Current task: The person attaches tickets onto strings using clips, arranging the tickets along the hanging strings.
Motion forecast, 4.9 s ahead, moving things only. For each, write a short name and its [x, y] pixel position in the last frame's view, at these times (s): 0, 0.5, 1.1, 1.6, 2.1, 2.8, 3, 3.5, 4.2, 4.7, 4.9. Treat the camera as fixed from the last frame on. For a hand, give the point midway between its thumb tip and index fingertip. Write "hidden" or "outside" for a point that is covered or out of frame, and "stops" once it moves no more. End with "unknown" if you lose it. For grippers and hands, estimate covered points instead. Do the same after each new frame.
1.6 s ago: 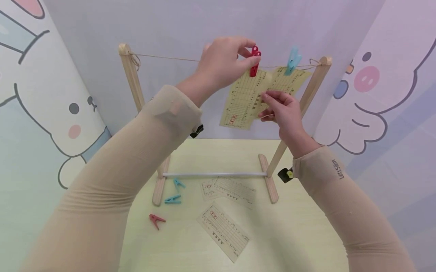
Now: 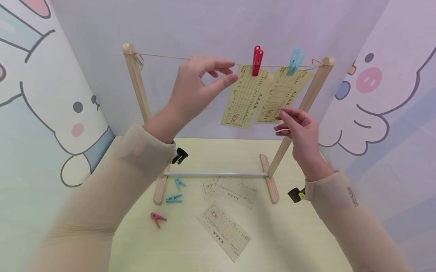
left hand: [237, 69] [232, 91] [226, 107] [219, 117] [211, 128] [197, 147] [192, 152] [184, 166] [177, 185] [172, 192] [170, 194]
right hand: [282, 110] [276, 123] [271, 136] [267, 146] [262, 158] [257, 172] [255, 177] [252, 186] [247, 197] [245, 202] [244, 203]

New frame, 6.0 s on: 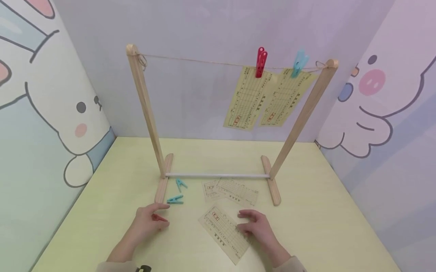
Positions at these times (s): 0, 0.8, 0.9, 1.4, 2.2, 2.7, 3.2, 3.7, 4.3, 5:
red clothespin: [159, 218] [160, 219] [161, 217] [161, 219] [167, 210] [168, 208] [169, 209] [172, 204] [174, 198] [178, 185]
yellow paper ticket: [225, 233] [226, 228] [227, 229] [227, 229] [226, 229] [226, 228] [227, 227] [227, 225] [226, 216] [223, 203]
left hand: [166, 218] [163, 222] [164, 222] [163, 224] [166, 214] [168, 210] [168, 207] [170, 203] [172, 195] [177, 183]
right hand: [239, 222] [238, 223] [239, 223] [237, 226] [237, 228] [236, 227] [234, 226] [233, 223] [236, 215] [234, 201]

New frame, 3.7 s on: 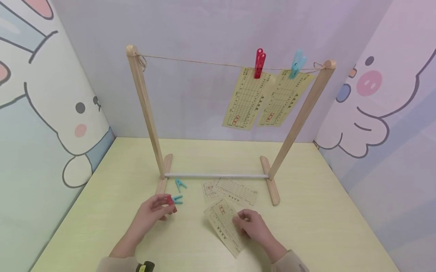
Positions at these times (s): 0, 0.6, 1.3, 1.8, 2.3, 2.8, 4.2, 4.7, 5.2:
red clothespin: [172, 204] [173, 198] [177, 185] [181, 171] [185, 155] [192, 137] [204, 83] [205, 70] [210, 53]
yellow paper ticket: [226, 225] [226, 216] [222, 203] [220, 193] [218, 182] [219, 170] [225, 131] [228, 115] [228, 101]
left hand: [170, 203] [171, 195] [176, 183] [177, 169] [181, 151] [189, 132] [200, 80] [200, 64] [205, 43]
right hand: [233, 223] [235, 214] [233, 201] [230, 194] [230, 184] [230, 173] [236, 133] [239, 119] [238, 107]

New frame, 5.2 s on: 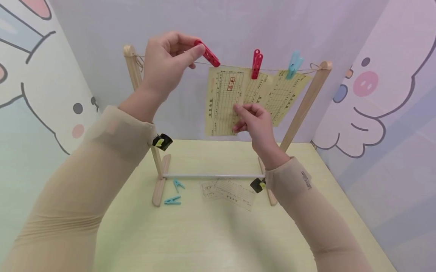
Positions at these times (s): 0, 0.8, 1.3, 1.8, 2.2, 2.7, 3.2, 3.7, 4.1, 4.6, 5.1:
red clothespin: [208, 54] [214, 55] [218, 61] stops
yellow paper ticket: [225, 101] [222, 99] [221, 99] [220, 100] [220, 101] [220, 101] [216, 100] [215, 95] stops
left hand: [203, 44] [207, 43] [213, 49] [215, 52] [215, 53] [216, 51] [218, 50] [216, 49] [207, 54] [196, 75] [187, 103]
right hand: [236, 107] [232, 103] [231, 104] [230, 104] [230, 105] [231, 104] [231, 105] [236, 104] [241, 110] [242, 123] [244, 134]

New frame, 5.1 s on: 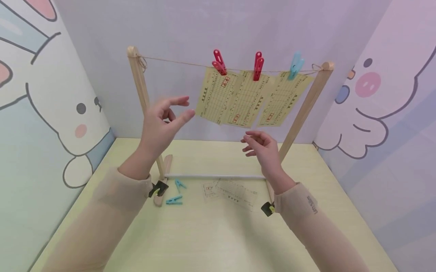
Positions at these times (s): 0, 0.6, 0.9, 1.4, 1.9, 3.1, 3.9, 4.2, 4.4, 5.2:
left hand: [189, 104] [183, 120] [181, 127] [177, 140] [174, 153] [172, 175] [175, 191] [177, 194] [177, 196] [179, 198]
right hand: [246, 135] [251, 143] [251, 147] [252, 155] [252, 163] [252, 172] [254, 177] [252, 179] [252, 180] [251, 183]

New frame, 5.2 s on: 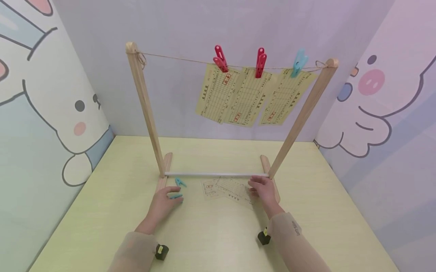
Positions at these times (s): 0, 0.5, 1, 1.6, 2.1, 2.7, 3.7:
blue clothespin: [176, 197] [175, 197] [176, 198] [177, 198] [177, 193] [178, 188] [178, 160]
yellow paper ticket: [234, 192] [234, 192] [234, 192] [234, 193] [232, 194] [228, 192] [221, 185]
left hand: [179, 196] [179, 198] [178, 200] [179, 200] [179, 195] [178, 185] [177, 160]
right hand: [252, 182] [252, 183] [250, 187] [247, 191] [246, 193] [242, 192] [234, 181]

